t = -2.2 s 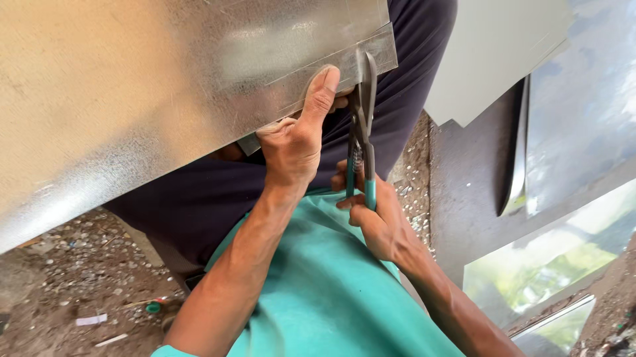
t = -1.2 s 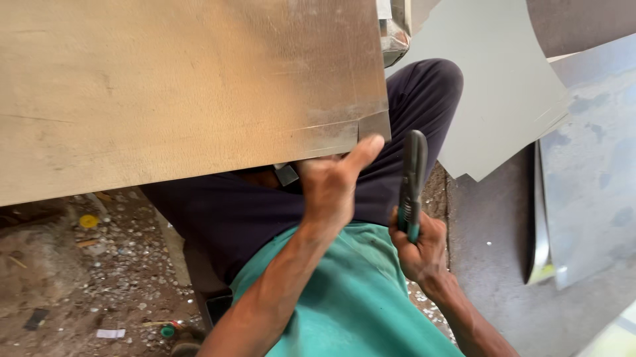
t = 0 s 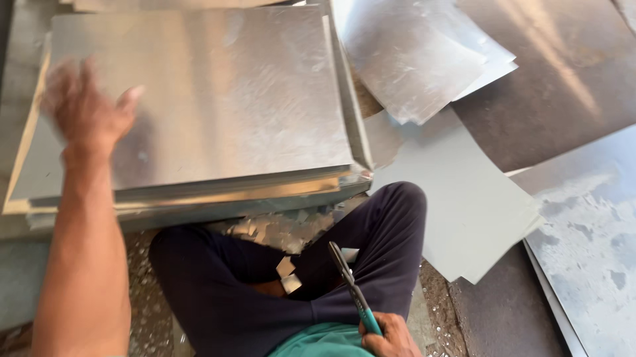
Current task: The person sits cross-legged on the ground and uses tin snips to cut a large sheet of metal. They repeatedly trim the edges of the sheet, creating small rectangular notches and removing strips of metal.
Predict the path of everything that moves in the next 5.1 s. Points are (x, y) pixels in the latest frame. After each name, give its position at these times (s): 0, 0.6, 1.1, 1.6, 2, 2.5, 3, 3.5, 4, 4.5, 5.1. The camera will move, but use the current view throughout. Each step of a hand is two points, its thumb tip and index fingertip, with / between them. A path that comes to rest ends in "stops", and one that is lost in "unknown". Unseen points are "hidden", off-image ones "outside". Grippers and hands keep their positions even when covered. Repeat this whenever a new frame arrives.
tin snips with teal handles: (355, 290) (331, 268) (288, 300) (283, 292) (288, 286) (348, 271) (328, 259) (328, 256) (337, 267) (270, 296) (260, 289)
galvanized metal sheet: (194, 99) (139, 209) (237, 204) (249, 216) (238, 220) (191, 246) (201, 255) (194, 247) (154, 259) (218, 227) (236, 219)
left hand: (162, 88)/(129, 59) (101, 259)/(112, 252) (202, 275)/(211, 270) (206, 276)/(214, 273) (191, 261)/(203, 273) (253, 247)/(260, 248) (283, 240)/(284, 236) (256, 231)/(260, 229) (141, 280)/(162, 257) (183, 288)/(180, 285) (199, 285)/(199, 283)
right hand: (369, 339)/(366, 335) (348, 319)/(341, 318) outside/(290, 338) (307, 351)/(285, 322) (307, 337)/(307, 339) (353, 334)/(335, 308) (341, 326)/(324, 292) (345, 290)/(338, 285) (364, 311)/(362, 314) (304, 355)/(275, 337) (284, 344)/(275, 339)

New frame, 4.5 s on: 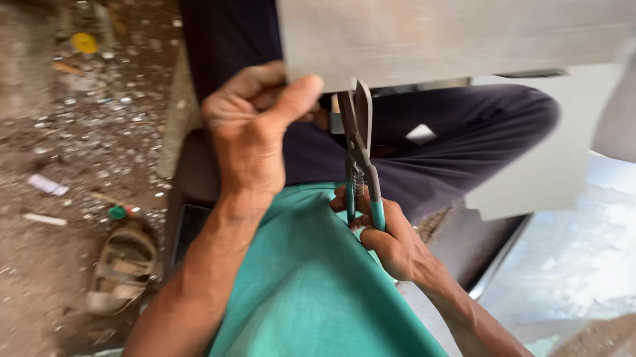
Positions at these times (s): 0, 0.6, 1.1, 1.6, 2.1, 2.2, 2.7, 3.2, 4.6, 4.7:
tin snips with teal handles: (360, 157) (360, 144) (405, 179) (437, 161) (437, 157) (440, 159) (447, 167) (395, 157) (439, 179) (437, 164)
galvanized metal sheet: (452, 40) (445, 40) (419, 41) (372, 41) (401, 38) (400, 34) (349, 8) (466, 13) (345, 36) (340, 42)
left hand: (306, 88)/(301, 78) (321, 97)/(317, 92) outside/(359, 61) (461, 106)/(455, 90) (485, 102)/(476, 89) (501, 92)/(489, 70) (304, 39)/(338, 36) (290, 65)/(302, 58) (436, 95)/(438, 90) (449, 88)/(448, 82)
right hand: (372, 240)/(339, 199) (365, 223)/(350, 207) (412, 245)/(386, 211) (412, 227)/(401, 184) (419, 214)/(415, 209) (438, 213)/(435, 207) (433, 218)/(427, 219) (393, 235)/(369, 203) (418, 245)/(408, 196) (411, 238)/(403, 190)

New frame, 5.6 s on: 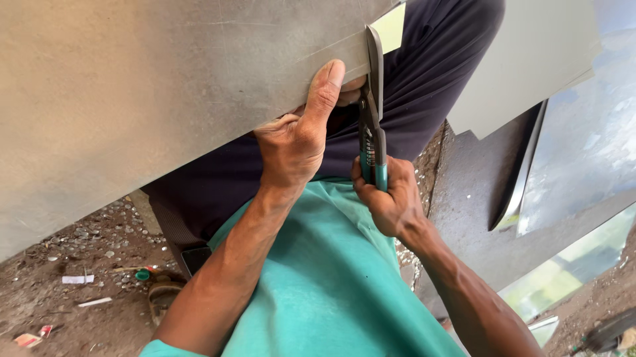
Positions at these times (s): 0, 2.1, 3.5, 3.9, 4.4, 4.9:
tin snips with teal handles: (374, 114) (308, 142) (383, 119) (408, 140) (366, 134) (376, 128)
galvanized metal sheet: (169, 79) (299, 28) (207, 35) (129, 1) hidden hidden
left hand: (330, 80)/(328, 70) outside/(120, 58) (379, 73)/(375, 64) (398, 61)/(379, 44) outside unknown
right hand: (370, 186)/(360, 178) (347, 214)/(332, 208) (363, 173)/(363, 177) (396, 189)/(389, 181) (374, 191)/(368, 184) (375, 185)/(371, 178)

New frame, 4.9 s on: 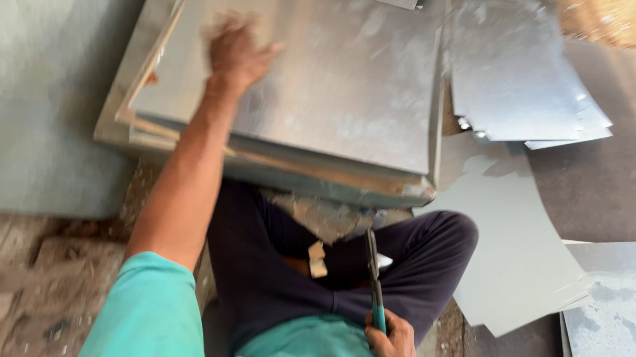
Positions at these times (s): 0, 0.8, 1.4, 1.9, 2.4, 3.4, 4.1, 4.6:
tin snips with teal handles: (375, 281) (328, 273) (308, 262) (307, 257) (318, 258) (369, 252) (379, 263) (385, 258)
metal sheet with rust spot: (298, 74) (321, 130) (315, 166) (313, 179) (308, 178) (262, 207) (240, 200) (238, 198)
left hand: (288, 44)/(261, 7) (216, 200)/(224, 200) (247, 218)/(254, 218) (249, 218)/(255, 214) (228, 153)/(237, 190) (326, 222)/(332, 219) (329, 205)/(333, 199) (296, 203)/(300, 201)
right hand: (372, 330)/(369, 325) (341, 324)/(334, 323) (319, 325)/(295, 294) (318, 317)/(302, 297) (334, 304)/(328, 304) (363, 315)/(352, 276) (390, 305)/(388, 298) (399, 312)/(391, 310)

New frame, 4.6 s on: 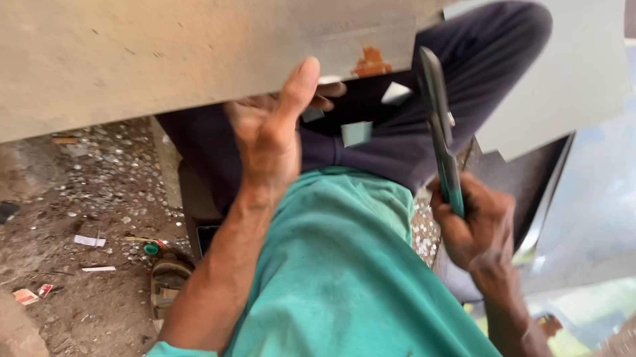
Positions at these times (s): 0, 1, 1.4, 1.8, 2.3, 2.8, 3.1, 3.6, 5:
tin snips with teal handles: (440, 134) (503, 114) (370, 159) (331, 162) (292, 132) (310, 134) (393, 148) (427, 138) (422, 150)
metal sheet with rust spot: (199, 55) (223, 41) (187, 48) outside (298, 5) (318, 12) outside (316, 8) outside
left hand: (321, 66)/(326, 59) (312, 94)/(312, 90) (71, 131)/(90, 140) (187, 98)/(189, 84) (207, 96)/(208, 82) outside/(197, 46) (297, 31)/(296, 80) (440, 74)/(439, 61) outside
right hand: (452, 205)/(439, 200) (486, 188)/(473, 187) (386, 216)/(382, 213) (351, 231)/(320, 198) (319, 224)/(285, 178) (328, 200)/(325, 201) (391, 207)/(372, 172) (398, 207)/(390, 160) (411, 205)/(405, 203)

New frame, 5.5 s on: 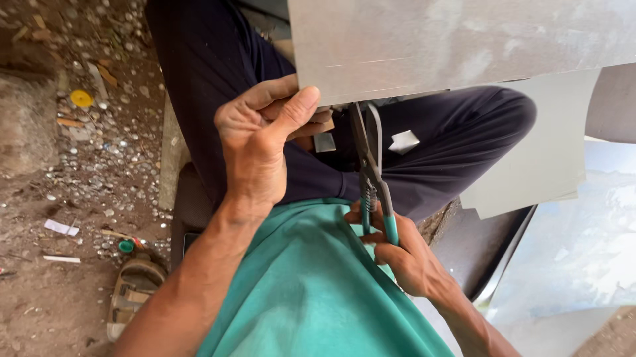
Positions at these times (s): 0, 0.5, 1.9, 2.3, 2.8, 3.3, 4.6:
tin snips with teal handles: (373, 174) (370, 162) (430, 156) (442, 151) (411, 178) (350, 163) (432, 185)
metal sheet with rust spot: (457, 45) (430, 62) (328, 79) (333, 70) (307, 65) (423, 68) (362, 73)
left hand: (307, 97)/(311, 87) (325, 112)/(325, 107) (431, 115)/(431, 108) (445, 87)/(437, 76) (170, 52)/(203, 31) (300, 110)/(301, 104) (449, 128)/(447, 118)
right hand: (384, 255)/(353, 207) (380, 242)/(355, 207) (418, 222)/(405, 198) (445, 206)/(442, 197) (415, 228)/(408, 227) (370, 246)/(333, 204) (408, 249)/(397, 208)

